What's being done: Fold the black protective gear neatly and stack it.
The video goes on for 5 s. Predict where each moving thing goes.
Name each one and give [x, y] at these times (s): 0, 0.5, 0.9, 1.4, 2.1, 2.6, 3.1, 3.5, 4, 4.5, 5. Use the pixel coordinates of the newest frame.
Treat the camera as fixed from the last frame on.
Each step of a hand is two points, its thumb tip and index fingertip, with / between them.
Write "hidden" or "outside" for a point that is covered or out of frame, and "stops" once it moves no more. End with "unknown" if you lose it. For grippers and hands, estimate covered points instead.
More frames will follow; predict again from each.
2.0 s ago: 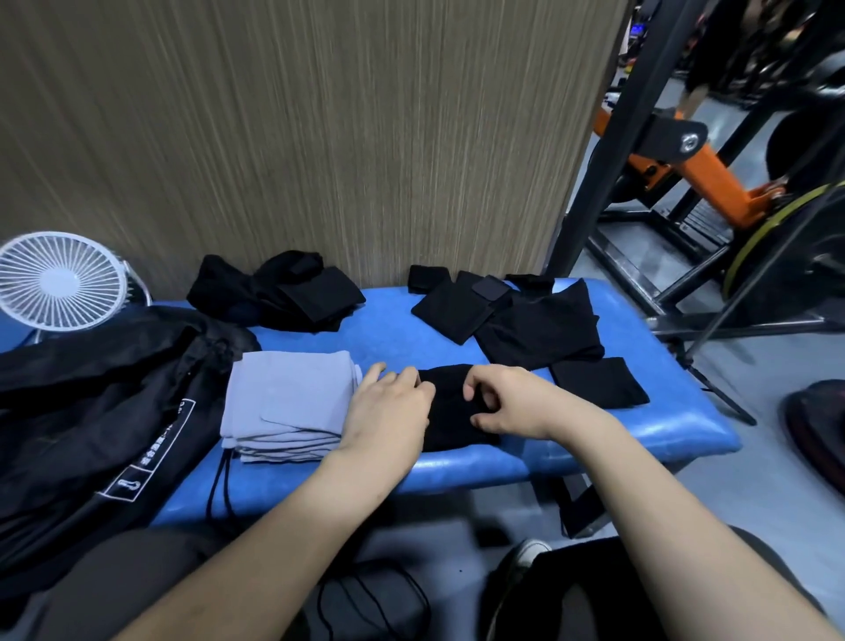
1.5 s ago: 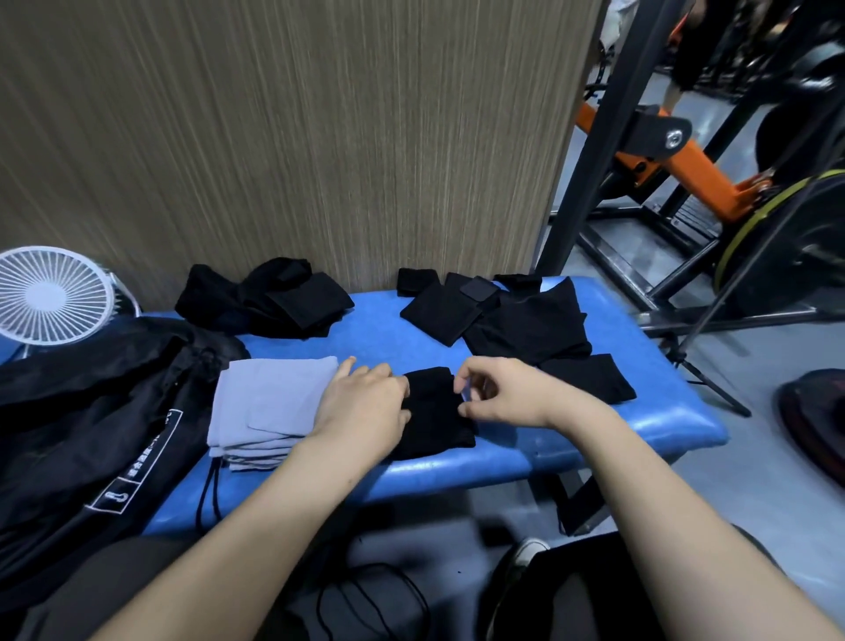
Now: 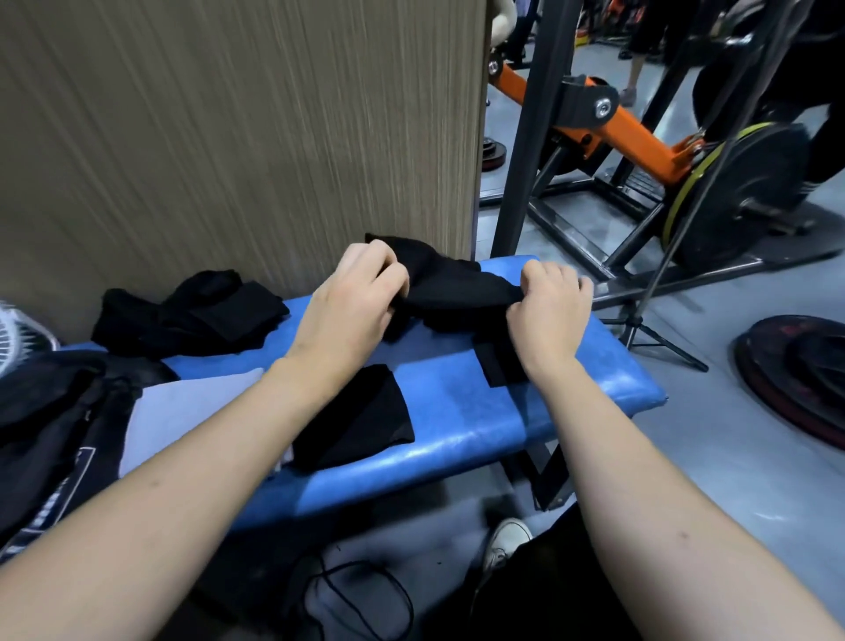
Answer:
black knee sleeve with gray ring: [449, 286] [415, 344] [390, 384] [393, 401] [353, 412] [345, 427] [360, 412] [352, 408] [345, 418] stops
left hand: [372, 298]/[389, 291] [318, 329]/[315, 298] [296, 387]/[304, 384] [310, 434]/[307, 416] [323, 426]/[320, 399] [275, 417]/[302, 375] [340, 440]/[331, 417] [320, 445]/[311, 420] [320, 411]/[320, 410] [169, 326]/[172, 314] [137, 346]/[102, 301]
right hand: [540, 311]/[530, 296] [514, 305]/[518, 291] [470, 334]/[475, 332] [464, 361]/[455, 350] [355, 372]/[340, 360] [306, 389]/[299, 370] [378, 420]/[370, 392] [364, 426]/[361, 393] [375, 365]/[377, 346] [256, 335]/[266, 316] [141, 333]/[155, 304]

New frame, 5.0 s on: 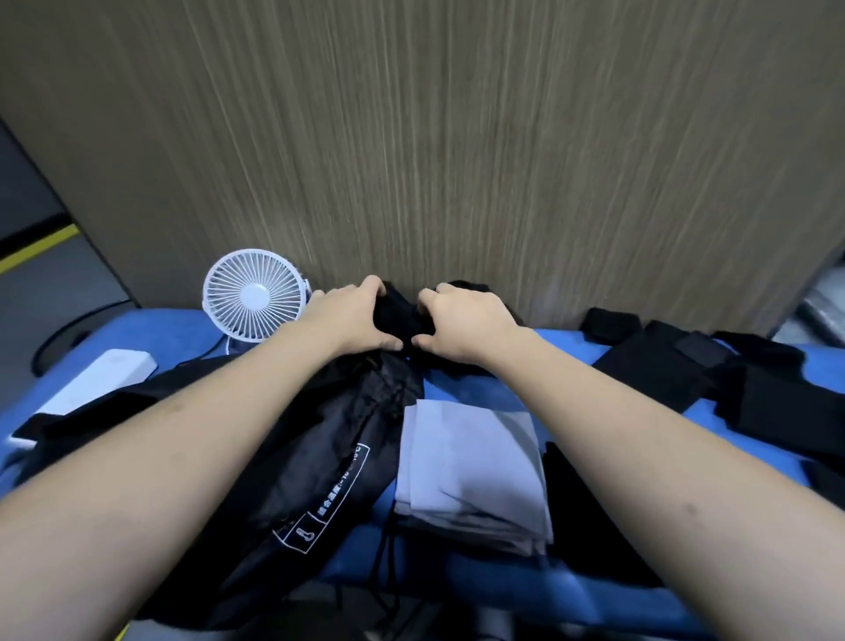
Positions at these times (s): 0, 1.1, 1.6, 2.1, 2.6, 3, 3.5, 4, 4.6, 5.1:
black knee sleeve with gray ring: [399, 317] [488, 260] [791, 443] [772, 514] [714, 508] [679, 507] [635, 521] [621, 509] [637, 526] [628, 505]
left hand: [402, 344]/[379, 291] [392, 229]/[412, 197] [642, 384]/[642, 385] [646, 457]/[655, 417] [625, 493]/[611, 454] [607, 476]/[591, 434] [568, 434]/[572, 405] [615, 496]/[593, 445] [629, 545]/[598, 464] [625, 489]/[598, 439]
right hand: [412, 334]/[425, 307] [581, 277]/[578, 259] outside outside outside/[828, 491] [770, 453]/[736, 423] [609, 433]/[596, 402] [635, 522]/[618, 450] [645, 565]/[615, 464] [634, 521]/[610, 443]

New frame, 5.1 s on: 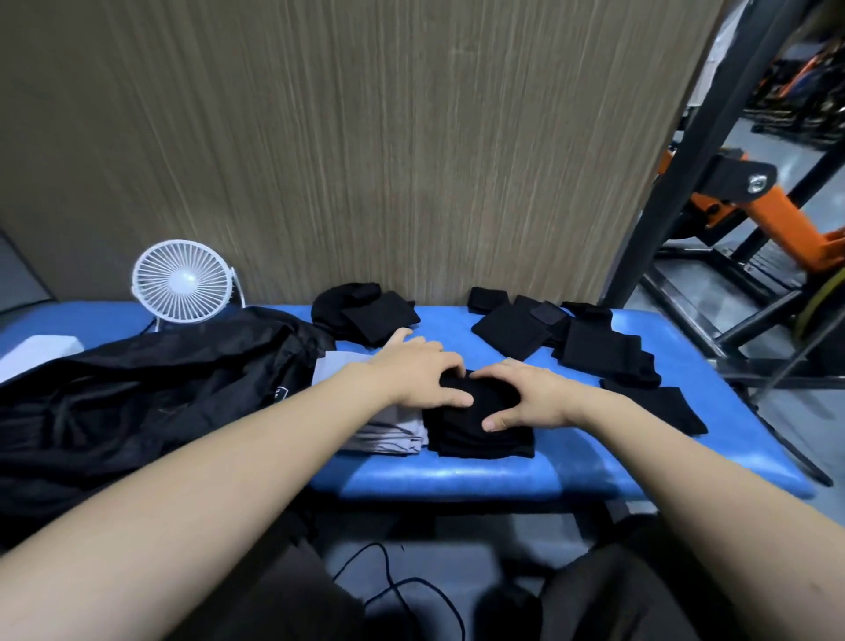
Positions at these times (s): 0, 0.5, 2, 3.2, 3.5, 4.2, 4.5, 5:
black knee sleeve with gray ring: [343, 303] [346, 299] [369, 228] [541, 390] [534, 394] [501, 397] [481, 411] [478, 400]
left hand: [471, 397]/[460, 371] [326, 303]/[317, 281] [326, 222]/[363, 197] [467, 359]/[464, 348] [479, 361]/[488, 339] [469, 396]/[464, 369] [438, 389]/[435, 363] [464, 359]/[468, 353]
right hand: [482, 423]/[472, 376] [393, 328]/[391, 304] [401, 250]/[409, 254] [626, 382]/[642, 374] [616, 383]/[617, 361] [535, 343]/[523, 338] [443, 366]/[442, 354] [495, 362]/[487, 354]

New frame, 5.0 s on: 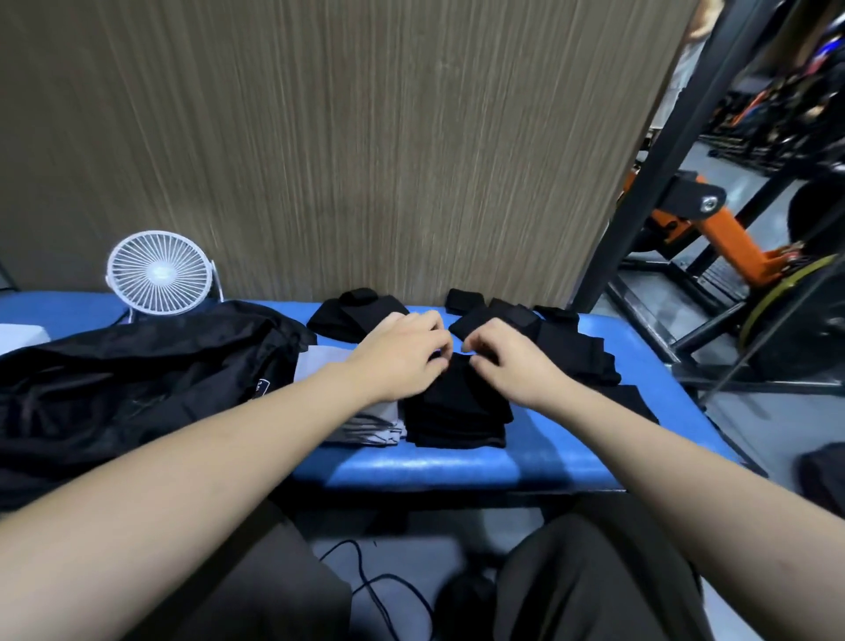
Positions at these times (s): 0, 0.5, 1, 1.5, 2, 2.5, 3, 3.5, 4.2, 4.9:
black knee sleeve with gray ring: [331, 319] [331, 319] [331, 319] [331, 319] [327, 319] [342, 309] [344, 266] [367, 241] [500, 357] [501, 387]
left hand: [444, 355]/[448, 350] [439, 396]/[439, 356] [443, 401]/[441, 361] [422, 333]/[423, 321] [325, 331]/[311, 308] [315, 278]/[313, 279] [361, 302]/[339, 281] [293, 261]/[303, 233] [424, 344]/[412, 310] [446, 396]/[446, 364]
right hand: [473, 359]/[466, 351] [450, 411]/[453, 363] [449, 417]/[453, 370] [448, 368]/[442, 347] [339, 322]/[332, 308] [362, 294]/[361, 285] [349, 216]/[358, 220] [453, 222]/[426, 209] [595, 344]/[601, 323] [585, 387]/[572, 367]

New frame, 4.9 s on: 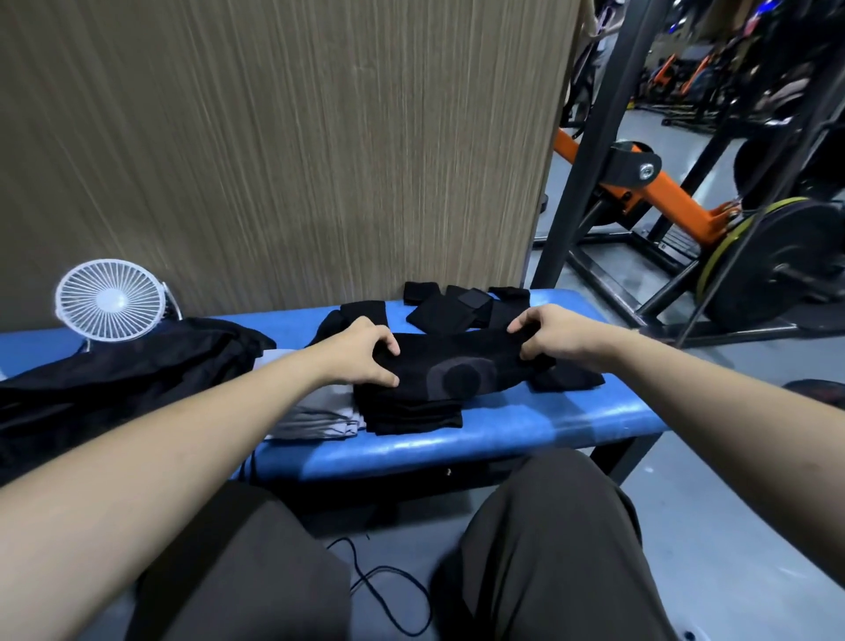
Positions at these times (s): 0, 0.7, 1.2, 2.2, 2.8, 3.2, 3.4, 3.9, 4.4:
black knee sleeve with gray ring: [452, 367] [403, 383] [406, 373] [396, 366] stops
black wrist wrap with strap: [362, 315] [362, 315] [362, 315] [362, 315] [362, 315] [362, 315] [362, 315] [353, 315] [382, 282]
left hand: [397, 382]/[396, 353] [375, 372]/[377, 342] [398, 347]/[407, 321] [384, 391]/[389, 355] [376, 384]/[386, 354] [375, 327]/[379, 326] [344, 309]/[342, 299] [351, 325]/[329, 322] [345, 299]/[336, 285]
right hand: [526, 356]/[514, 339] [377, 354]/[375, 333] [427, 366]/[426, 340] [412, 418]/[418, 354] [408, 420]/[412, 352] [423, 351]/[425, 328] [410, 307]/[414, 292] [356, 329]/[375, 299] [405, 278]/[395, 272]

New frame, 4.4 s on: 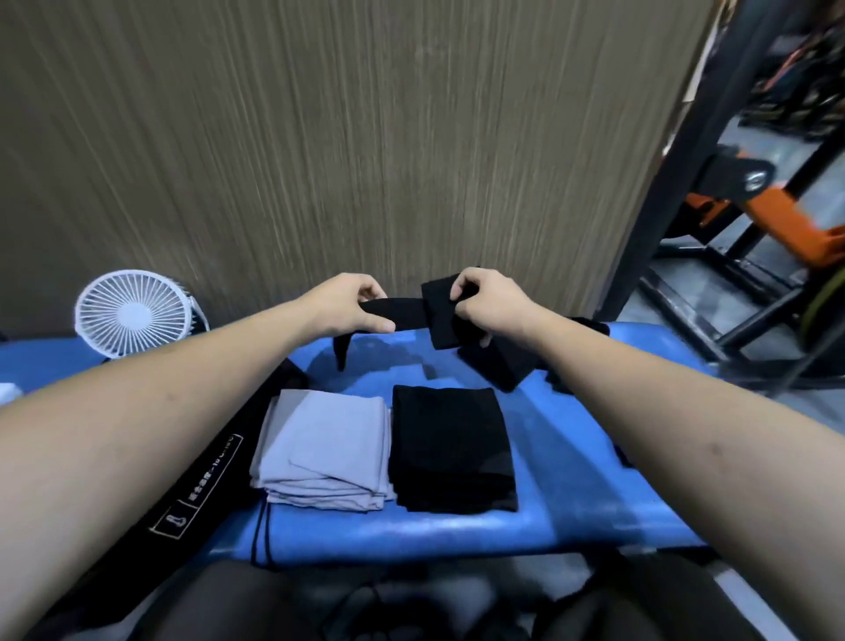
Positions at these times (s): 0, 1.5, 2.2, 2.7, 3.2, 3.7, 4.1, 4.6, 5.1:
black wrist wrap with strap: [440, 313] [621, 464] [644, 470] [574, 475] [568, 484] [576, 499] stops
black wrist wrap with strap: [679, 442] [679, 442] [679, 442] [679, 442] [679, 442] [668, 446] [694, 464] [696, 494] [690, 482]
left hand: [394, 332]/[384, 313] [573, 441]/[580, 429] [560, 445]/[569, 433] [562, 390]/[553, 397] [569, 470]/[561, 430] [635, 443]/[627, 416] [683, 482]/[668, 464] [677, 512]/[679, 484] [647, 473]/[692, 478]
right hand: [467, 309]/[456, 301] [646, 477]/[634, 446] [666, 476]/[686, 446] [573, 517]/[567, 465] [587, 492]/[578, 454] [705, 454]/[713, 439] [704, 437]/[696, 422] [707, 434]/[715, 409] [840, 493]/outside

